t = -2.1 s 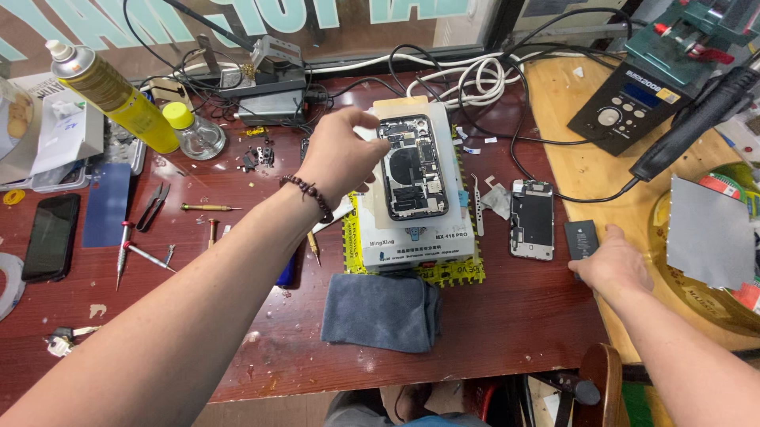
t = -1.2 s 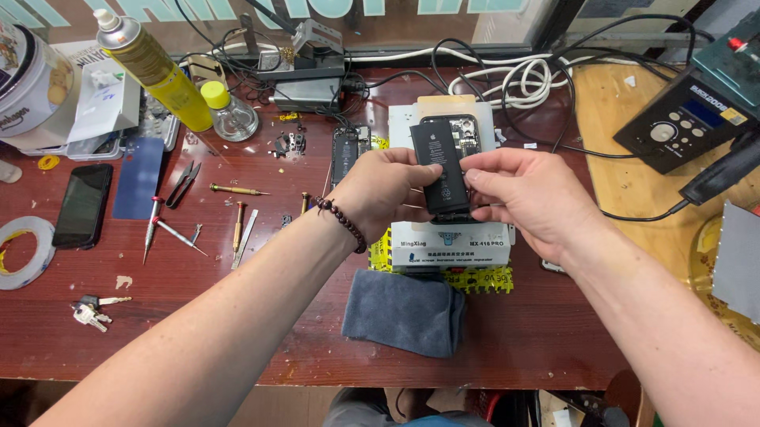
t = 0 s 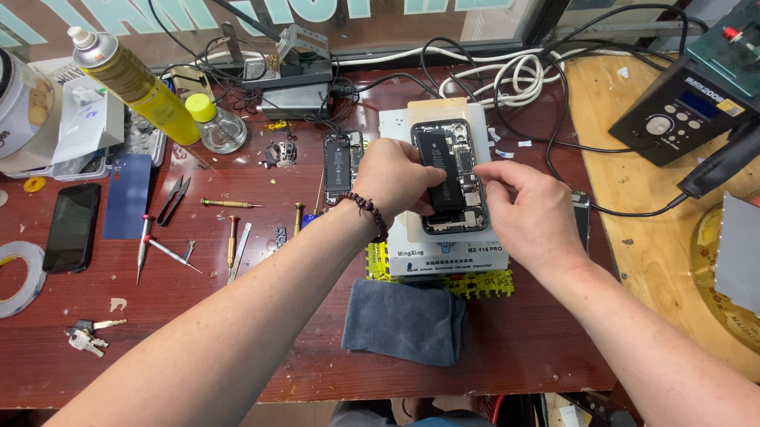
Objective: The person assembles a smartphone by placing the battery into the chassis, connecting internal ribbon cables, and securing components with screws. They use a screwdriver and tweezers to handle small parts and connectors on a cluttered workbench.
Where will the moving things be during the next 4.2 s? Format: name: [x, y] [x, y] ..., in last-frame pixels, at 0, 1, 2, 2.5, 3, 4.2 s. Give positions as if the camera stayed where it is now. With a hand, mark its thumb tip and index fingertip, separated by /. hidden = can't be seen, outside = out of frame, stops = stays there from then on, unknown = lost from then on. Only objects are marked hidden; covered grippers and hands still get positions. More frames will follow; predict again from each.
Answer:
left hand: [442, 174]/[433, 175] [437, 178]/[431, 179] [435, 175]/[429, 176] [428, 175]/[416, 168] [421, 176]/[410, 174] [428, 196]/[419, 150]
right hand: [489, 182]/[479, 170] [479, 199]/[463, 187] [453, 208]/[464, 161] [458, 204]/[459, 169] [447, 216]/[452, 181] [459, 168]/[443, 141]

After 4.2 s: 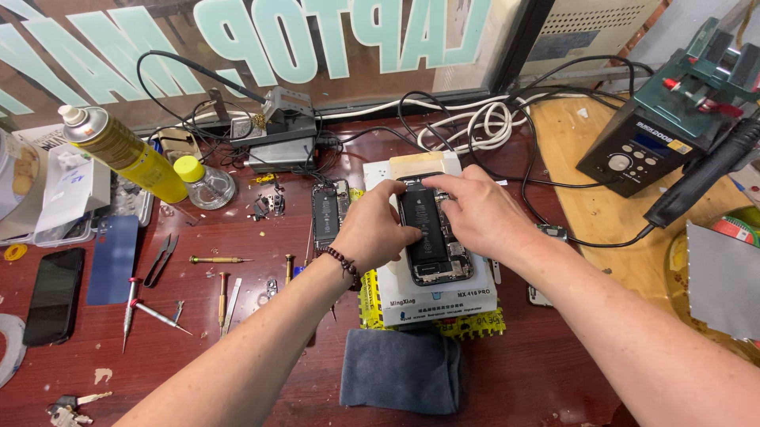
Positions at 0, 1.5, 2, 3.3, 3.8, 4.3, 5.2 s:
black phone battery: [425, 225] [415, 231] [416, 226] [423, 195] [421, 195] [416, 213] [419, 197]
open smartphone chassis: [433, 229] [425, 234] [424, 226] [431, 199] [430, 197] [424, 212] [424, 193]
left hand: [416, 236]/[404, 192] [408, 226]/[386, 231] [406, 217]/[403, 220] [413, 196]/[416, 194] [414, 190]/[417, 183] [414, 193]/[414, 186] [412, 180]/[417, 175]
right hand: [443, 208]/[426, 183] [443, 213]/[444, 207] [427, 208]/[441, 181] [416, 228]/[412, 196] [429, 242]/[417, 194] [448, 206]/[437, 191] [455, 202]/[459, 166]

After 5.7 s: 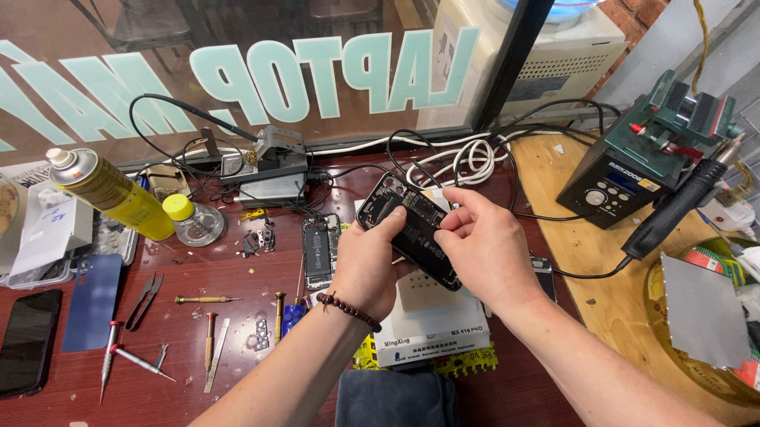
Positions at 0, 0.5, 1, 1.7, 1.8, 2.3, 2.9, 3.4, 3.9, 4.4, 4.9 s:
black phone battery: [414, 241] [416, 260] [422, 258] [429, 270] [423, 269] [412, 249] stops
open smartphone chassis: [418, 234] [422, 254] [431, 256] [438, 270] [433, 268] [421, 252] stops
left hand: [399, 212]/[404, 207] [401, 226]/[402, 221] [402, 253]/[408, 245] [402, 285]/[402, 268] [401, 282]/[402, 268] [390, 266]/[364, 242] [377, 255]/[360, 247] [378, 254]/[378, 252] [380, 246]/[375, 262] [290, 271]/[291, 266] [284, 270]/[289, 268]
right hand: [441, 234]/[446, 195] [420, 257]/[416, 236] [417, 243]/[414, 233] [409, 253]/[405, 239] [409, 247]/[404, 237] [457, 236]/[461, 228] [488, 243]/[487, 236] [441, 242]/[433, 222] [402, 223]/[399, 217] [315, 246]/[318, 247] [323, 253]/[331, 248]

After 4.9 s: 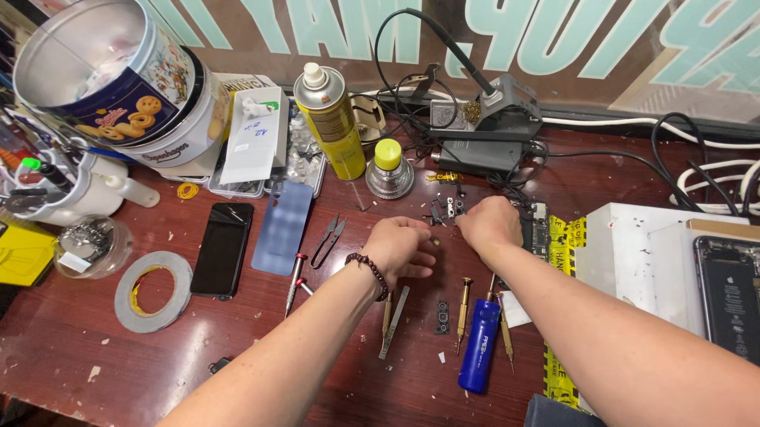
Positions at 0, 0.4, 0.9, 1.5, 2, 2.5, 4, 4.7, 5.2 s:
small phone component with flex cable: hidden [462, 205] [576, 173] [674, 218] [651, 223] [652, 234] [647, 235] [635, 230] [632, 228]
left hand: [428, 232]/[429, 231] [436, 232]/[437, 229] [506, 189]/[509, 179] [620, 191]/[619, 186] [635, 206]/[633, 200] [643, 223]/[632, 209] [636, 223]/[618, 208] [628, 220]/[614, 206] [624, 220]/[612, 210]
right hand: [461, 221]/[470, 219] [464, 212]/[468, 213] [588, 175]/[589, 170] [680, 235]/[682, 229] [666, 244]/[668, 238] [659, 260]/[673, 229] [665, 259]/[670, 245] [648, 239]/[648, 241] [641, 235]/[645, 236]

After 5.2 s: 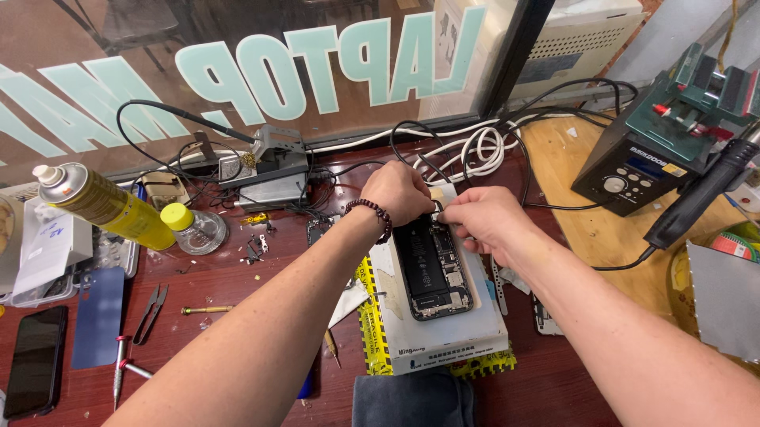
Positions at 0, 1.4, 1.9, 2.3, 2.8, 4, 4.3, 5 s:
left hand: [430, 208]/[422, 202] [382, 208]/[383, 194] [434, 224]/[426, 213] [426, 205]/[423, 202] [421, 204]/[416, 202] [376, 249]/[376, 259] [364, 261]/[368, 270] [229, 304]/[224, 296]
right hand: [442, 215]/[446, 215] [445, 227]/[447, 210] [449, 218]/[449, 211] [446, 210]/[447, 205] [444, 210]/[444, 205] [380, 221]/[375, 214] [351, 252]/[343, 242] [340, 265]/[340, 264]

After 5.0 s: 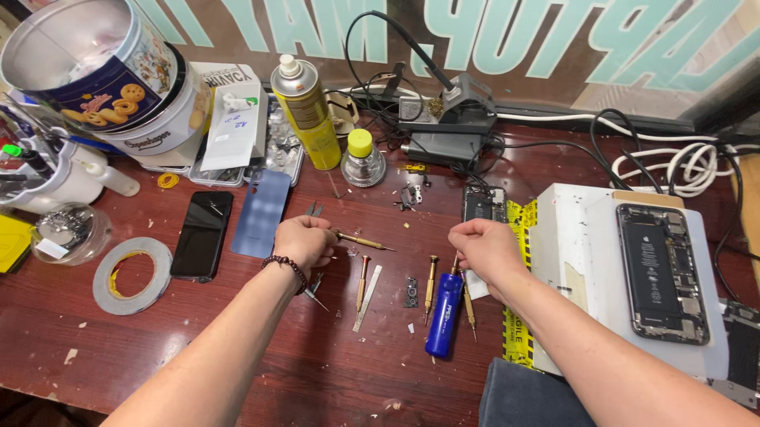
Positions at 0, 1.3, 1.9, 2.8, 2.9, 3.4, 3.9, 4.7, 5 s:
blue-handled screwdriver: [444, 314] [444, 314] [444, 314] [444, 314] [444, 314] [448, 315] [475, 321] [440, 313] [440, 313]
left hand: [334, 236]/[331, 228] [401, 249]/[402, 248] [395, 210]/[384, 204] [380, 224]/[380, 217] [378, 229]/[379, 223] [434, 293]/[410, 275] [449, 292]/[425, 275] [362, 281]/[364, 281] [392, 283]/[398, 277]
right hand: [451, 236]/[449, 235] [462, 242]/[456, 237] [454, 249]/[449, 246] [464, 243]/[459, 235] [471, 240]/[464, 229] [510, 202]/[497, 192] [528, 211]/[512, 202] [526, 209]/[510, 202] [517, 218]/[501, 211]

